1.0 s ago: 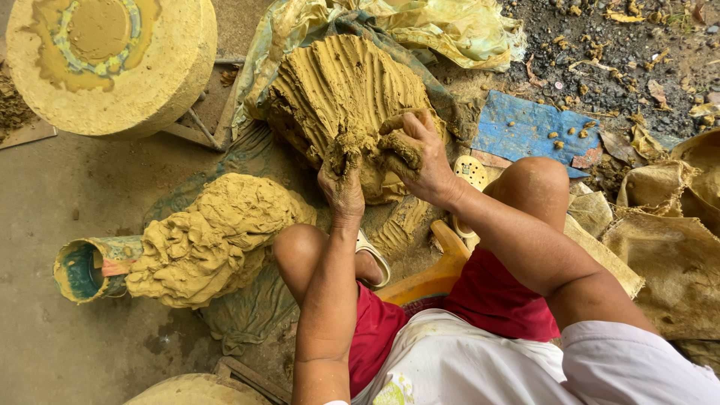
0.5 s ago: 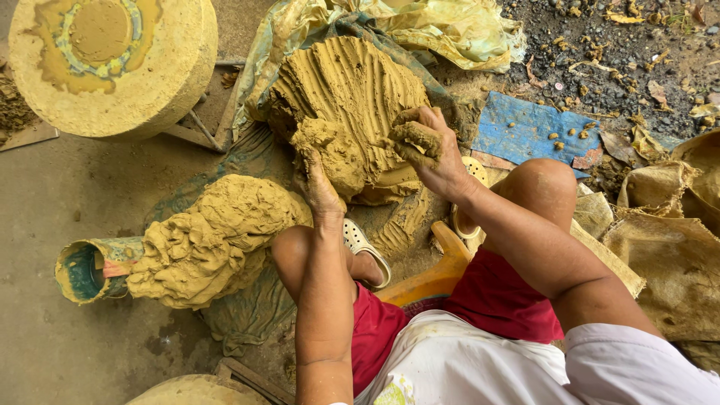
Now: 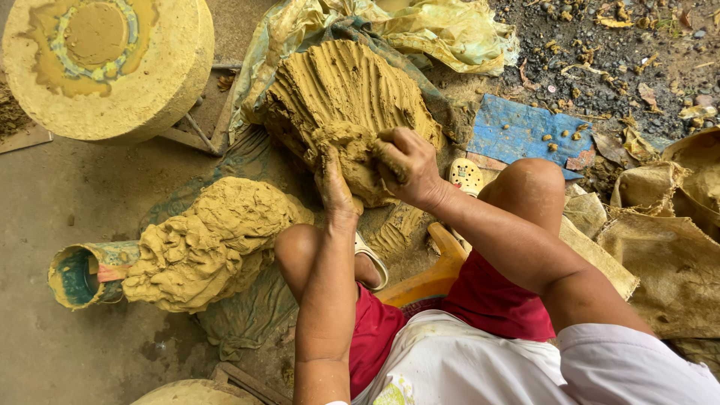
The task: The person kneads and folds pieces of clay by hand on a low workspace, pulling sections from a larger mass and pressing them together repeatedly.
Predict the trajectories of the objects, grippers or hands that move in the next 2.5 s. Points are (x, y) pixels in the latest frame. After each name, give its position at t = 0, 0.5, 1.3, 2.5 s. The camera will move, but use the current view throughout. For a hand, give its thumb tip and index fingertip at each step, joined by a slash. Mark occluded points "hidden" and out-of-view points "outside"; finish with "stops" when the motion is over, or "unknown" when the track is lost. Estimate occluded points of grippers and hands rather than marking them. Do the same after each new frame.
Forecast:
hand-sized lump of ochre clay: (353, 158) (338, 158) (337, 158) (369, 162)
left hand: (328, 155)/(331, 146) (310, 152)/(322, 139) (316, 153)/(316, 145) (331, 179)/(329, 135)
right hand: (377, 153)/(375, 142) (372, 170)/(366, 154) (387, 170)/(376, 162) (386, 186)/(389, 105)

